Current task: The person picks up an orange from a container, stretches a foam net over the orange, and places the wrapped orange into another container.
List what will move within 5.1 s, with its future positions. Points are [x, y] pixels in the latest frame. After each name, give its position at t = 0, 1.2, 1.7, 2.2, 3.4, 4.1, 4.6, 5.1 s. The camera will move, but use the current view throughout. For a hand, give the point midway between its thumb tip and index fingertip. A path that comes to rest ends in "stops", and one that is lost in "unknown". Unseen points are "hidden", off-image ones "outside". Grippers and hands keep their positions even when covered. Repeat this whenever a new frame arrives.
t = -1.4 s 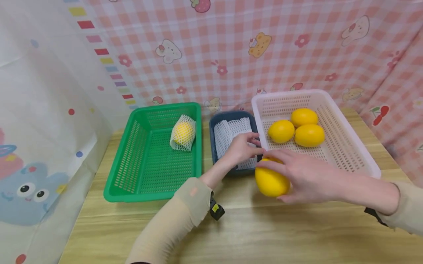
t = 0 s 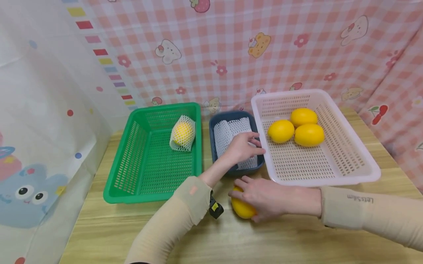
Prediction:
left hand: [259, 142] [259, 142] [252, 135] [232, 132] [213, 145] [213, 145] [213, 146] [219, 141]
right hand: [239, 203] [234, 201] [233, 200] [242, 176] [240, 137] [241, 134] [244, 133] [253, 132]

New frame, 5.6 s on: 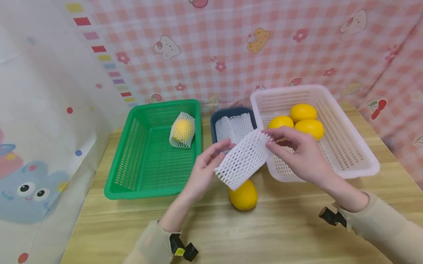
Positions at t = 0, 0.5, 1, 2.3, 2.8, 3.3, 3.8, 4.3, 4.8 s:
white foam net sleeve: [243, 158] [234, 183] [236, 201] [247, 182] [244, 186] [245, 189] [244, 188] [244, 186] [242, 182]
left hand: [226, 147] [237, 159] [239, 172] [234, 178] [229, 182] [228, 179] [227, 176] [229, 185] [237, 189]
right hand: [261, 141] [252, 161] [243, 174] [253, 175] [256, 177] [258, 182] [254, 186] [252, 186] [251, 190]

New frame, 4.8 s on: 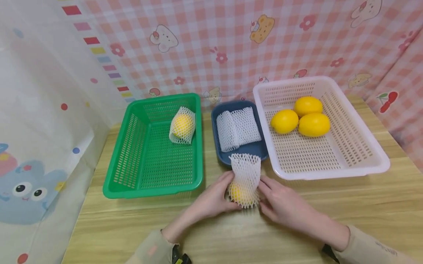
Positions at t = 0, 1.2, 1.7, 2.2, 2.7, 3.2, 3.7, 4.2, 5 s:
yellow lemon-shaped citrus fruit: [243, 193] [254, 181] [256, 174] [263, 154] [254, 155] [247, 158] [249, 152] [242, 165] [232, 158]
white foam net sleeve: [245, 180] [253, 155] [254, 147] [250, 141] [243, 141] [244, 140] [245, 136] [237, 147] [231, 142]
left hand: [239, 186] [245, 168] [236, 161] [238, 167] [236, 142] [232, 142] [239, 148] [231, 138] [224, 136]
right hand: [254, 188] [255, 179] [254, 171] [258, 155] [251, 154] [248, 156] [250, 152] [242, 160] [235, 155]

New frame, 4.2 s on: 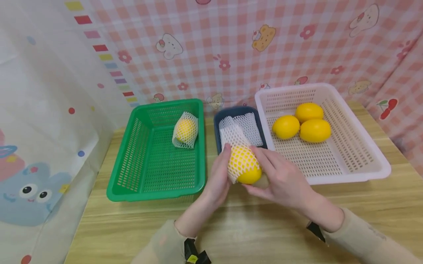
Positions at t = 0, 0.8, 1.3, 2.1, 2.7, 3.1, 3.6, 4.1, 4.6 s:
yellow lemon-shaped citrus fruit: [246, 166] [237, 158] [237, 154] [237, 158] [235, 152] [230, 152] [215, 152] [175, 138] [152, 131]
white foam net sleeve: [239, 151] [233, 146] [235, 146] [235, 150] [235, 150] [231, 150] [215, 150] [175, 135] [152, 129]
left hand: [233, 142] [227, 140] [228, 142] [231, 143] [230, 141] [230, 143] [216, 149] [177, 135] [154, 128]
right hand: [245, 163] [237, 159] [240, 159] [240, 160] [243, 162] [239, 166] [225, 160] [206, 156] [197, 160]

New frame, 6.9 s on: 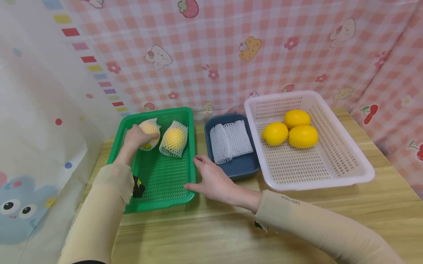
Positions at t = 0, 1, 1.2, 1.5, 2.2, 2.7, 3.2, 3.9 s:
yellow lemon-shaped citrus fruit: [149, 134] [153, 142] [154, 143] [153, 142] [149, 144] stops
white foam net sleeve: [150, 132] [155, 139] [155, 139] [154, 139] [150, 142] stops
left hand: [149, 129] [153, 133] [154, 134] [153, 134] [158, 112] [181, 124] [218, 142] [249, 147]
right hand: [189, 170] [188, 169] [188, 170] [189, 170] [196, 172] [240, 159] [280, 135] [293, 135]

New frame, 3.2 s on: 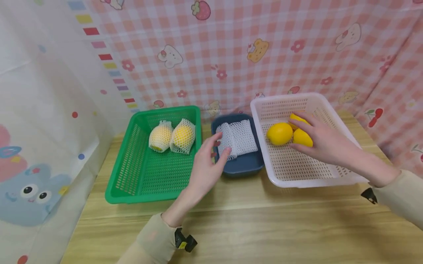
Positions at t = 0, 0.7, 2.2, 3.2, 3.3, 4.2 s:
yellow lemon-shaped citrus fruit: [304, 139] [306, 138] [305, 142] [287, 156] [281, 164] [247, 207]
left hand: [225, 139] [254, 145] [260, 148] stops
right hand: [285, 135] [297, 136] [296, 144] [277, 158] [272, 165] [244, 205]

